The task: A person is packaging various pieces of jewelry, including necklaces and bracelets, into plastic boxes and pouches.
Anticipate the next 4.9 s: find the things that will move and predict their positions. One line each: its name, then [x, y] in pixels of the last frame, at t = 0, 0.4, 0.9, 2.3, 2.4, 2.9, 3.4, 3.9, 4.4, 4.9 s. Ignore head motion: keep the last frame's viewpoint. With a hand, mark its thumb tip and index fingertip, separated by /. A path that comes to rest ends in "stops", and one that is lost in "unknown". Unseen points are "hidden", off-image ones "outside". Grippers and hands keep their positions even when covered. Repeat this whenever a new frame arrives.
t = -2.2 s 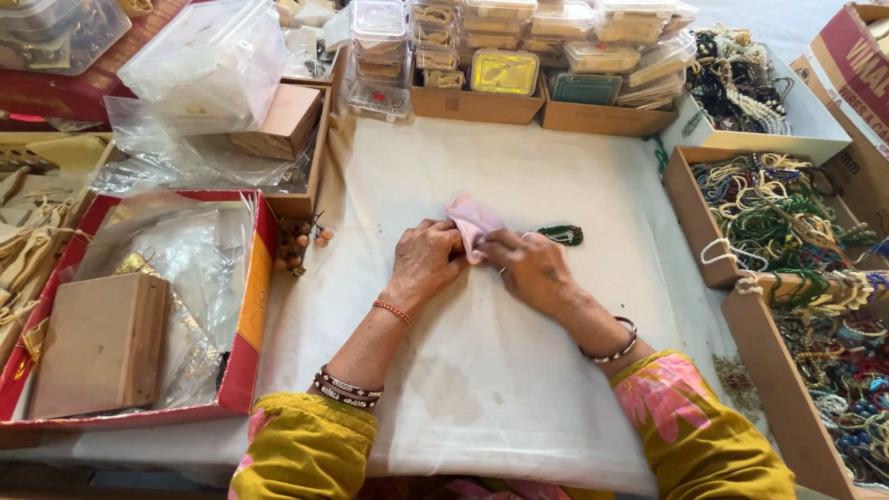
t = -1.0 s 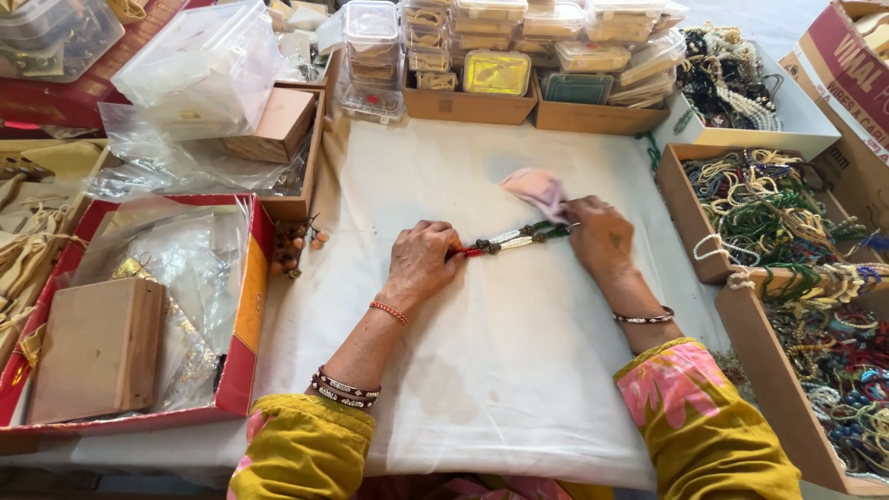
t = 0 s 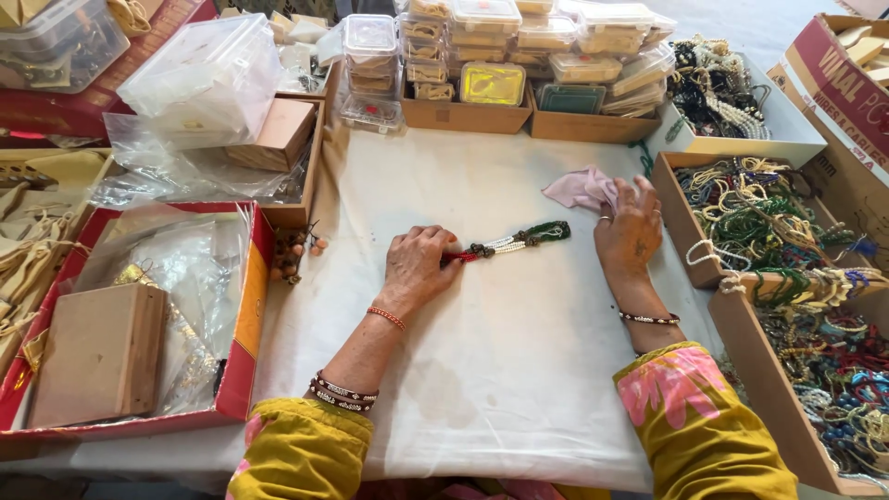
pink cloth: [582, 190] [608, 202] [608, 202] [536, 205] [557, 199] [479, 219] [539, 197] [520, 207] [478, 220] [562, 195]
red, white and green beaded necklace: [507, 244] [501, 245] [497, 238] [499, 244] [499, 241] [492, 248] [501, 243] [500, 242] [483, 250] [501, 241]
left hand: [457, 261]/[452, 252] [449, 255]/[445, 251] [440, 245]/[440, 243] [455, 263]/[450, 259] stops
right hand: [601, 202]/[611, 186] [549, 233]/[553, 222] [557, 222]/[560, 217] [580, 228]/[562, 213] [593, 225]/[578, 208] [521, 247]/[496, 232] [566, 217]/[557, 204] [563, 228]/[546, 212] [513, 252]/[487, 230] [598, 226]/[587, 210]

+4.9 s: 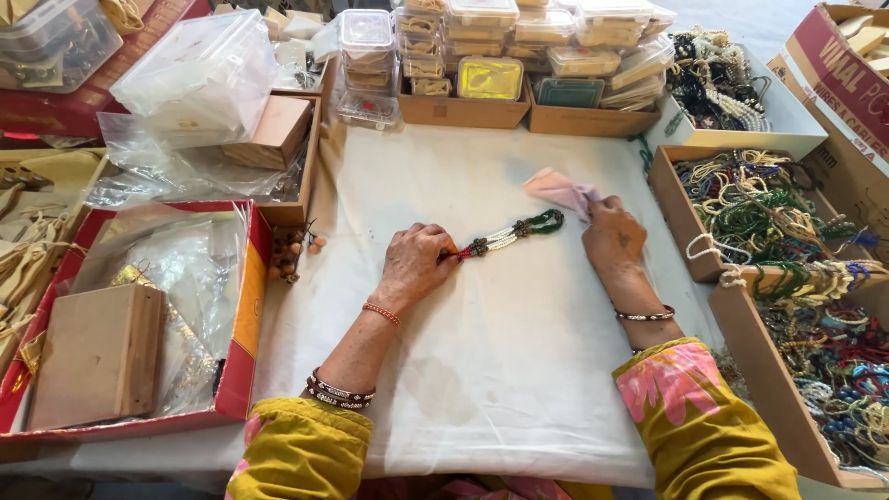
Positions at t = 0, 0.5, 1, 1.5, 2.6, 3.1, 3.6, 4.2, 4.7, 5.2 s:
pink cloth: [561, 190] [475, 213] [524, 192] [502, 205] [554, 194] [495, 208] [584, 195] [586, 220] stops
red, white and green beaded necklace: [500, 237] [490, 245] [500, 239] [500, 238] [504, 236] [503, 239] [507, 238] [500, 241] [490, 254] [482, 252]
left hand: [456, 261]/[453, 257] [455, 263]/[450, 259] [458, 261]/[453, 256] [458, 262]/[453, 257] [459, 261]/[455, 257] [462, 262]/[458, 259] [459, 258]/[456, 255] [459, 256]/[454, 251] [479, 248]/[487, 240] [500, 264]/[483, 217]
right hand: [598, 221]/[586, 204] [518, 246]/[496, 230] [548, 235]/[527, 209] [554, 227]/[533, 211] [592, 218]/[586, 204] [539, 232]/[515, 218] [624, 218]/[616, 201] [530, 233]/[524, 216] [495, 263]/[492, 241] [505, 251]/[493, 237]

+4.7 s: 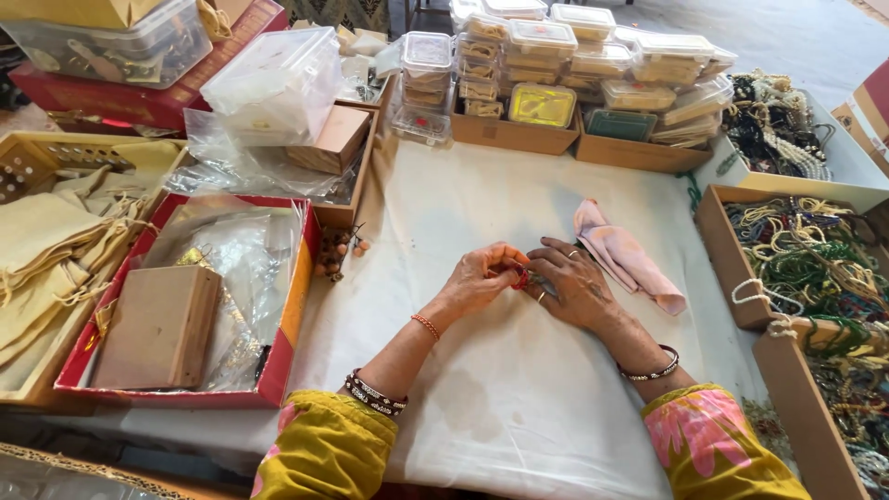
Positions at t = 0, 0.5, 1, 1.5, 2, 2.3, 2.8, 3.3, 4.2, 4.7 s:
red, white and green beaded necklace: [524, 278] [517, 275] [527, 278] [517, 269] [502, 289] [494, 277] [500, 284] [507, 299] [513, 285] [499, 289]
left hand: [514, 270]/[523, 264] [534, 289]/[521, 240] [546, 317]/[548, 291] [499, 241]/[523, 256] [494, 242]/[527, 255] [494, 240]/[509, 244] [493, 239]/[508, 252] [516, 260]/[525, 261] [526, 278]/[525, 272] [505, 270]/[504, 248]
right hand: [529, 287]/[527, 265] [540, 277]/[531, 261] [539, 269]/[533, 256] [543, 265]/[535, 247] [509, 301]/[495, 270] [529, 266]/[524, 248] [532, 265]/[528, 249] [512, 292]/[512, 279] [493, 319]/[496, 303] [512, 282]/[502, 255]

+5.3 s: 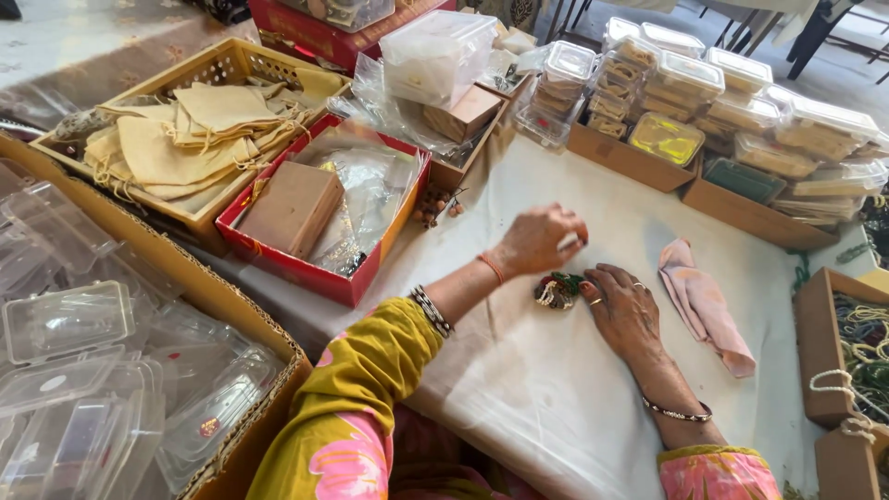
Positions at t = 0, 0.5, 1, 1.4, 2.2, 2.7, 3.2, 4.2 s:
red, white and green beaded necklace: [558, 290] [558, 290] [558, 290] [558, 290] [558, 290] [558, 290] [568, 294] [608, 286]
beige drawstring pouch: [222, 107] [222, 107] [222, 107] [190, 104] [434, 53] [532, 169] [539, 224] [536, 259]
left hand: [580, 242]/[579, 243] [384, 129]/[398, 96] [358, 99]/[368, 80] [269, 102]/[269, 95] outside/[378, 18] [576, 183]/[568, 182] [553, 256]/[549, 250] [597, 292]/[596, 286]
right hand: [586, 288]/[589, 271] [587, 291]/[592, 276] [586, 291]/[590, 275] [587, 290]/[591, 276] [592, 291]/[595, 276] [587, 298]/[595, 270] [569, 311]/[564, 286] [607, 281]/[607, 267]

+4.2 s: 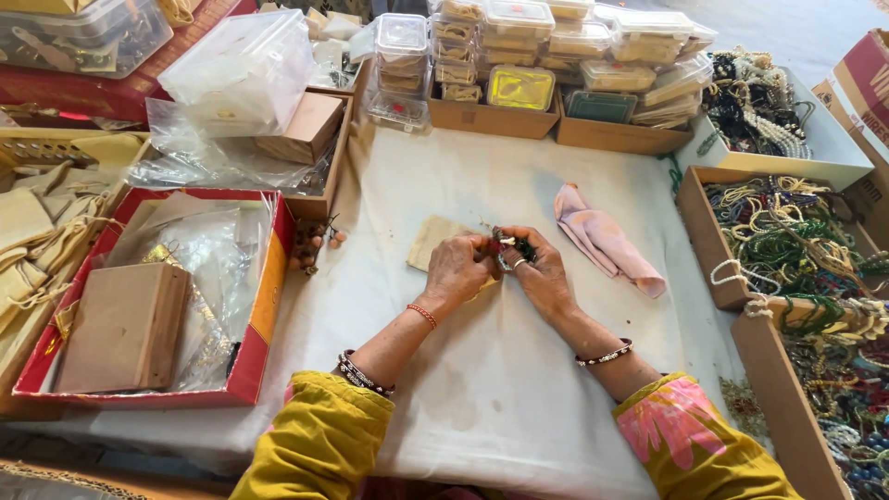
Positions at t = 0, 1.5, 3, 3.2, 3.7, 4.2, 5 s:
red, white and green beaded necklace: [508, 251] [497, 258] [505, 262] [501, 260] [505, 260] [502, 256] [473, 257]
beige drawstring pouch: [439, 243] [438, 240] [494, 218] [492, 217] [491, 217] [491, 219] [470, 243]
left hand: [500, 263]/[497, 257] [481, 251]/[494, 231] [492, 259]/[499, 234] [499, 268]/[495, 242] [490, 258]/[489, 247] [474, 244]/[482, 236] [466, 223]/[471, 211]
right hand: [504, 248]/[500, 234] [510, 259]/[502, 242] [525, 246]/[528, 240] [521, 255]/[524, 236] [504, 263]/[509, 230] [523, 262]/[511, 238] [489, 271]/[492, 257]

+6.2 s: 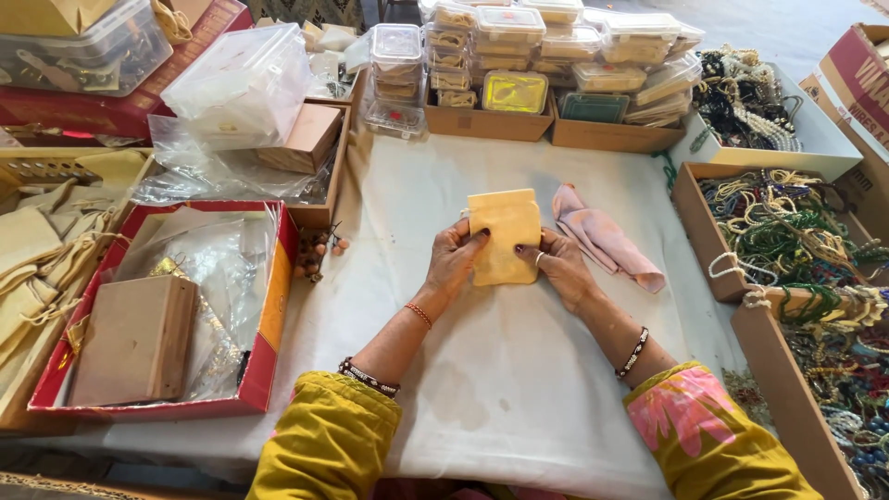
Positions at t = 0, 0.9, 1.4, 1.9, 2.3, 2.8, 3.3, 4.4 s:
beige drawstring pouch: [504, 237] [523, 265] [501, 258] [502, 234] [505, 241] [503, 253] [508, 250] [493, 245]
left hand: [487, 231]/[496, 224] [499, 272]/[513, 249] [482, 247]/[490, 242] [473, 223]/[483, 236] [497, 244]/[489, 233] [502, 249]/[481, 210] [508, 255]/[481, 211] [468, 234]/[471, 214]
right hand: [518, 249]/[512, 240] [533, 254]/[537, 250] [536, 265]/[520, 252] [512, 262]/[512, 241] [522, 243]/[515, 238] [524, 246]/[522, 239] [530, 236]/[532, 229] [504, 239]/[504, 227]

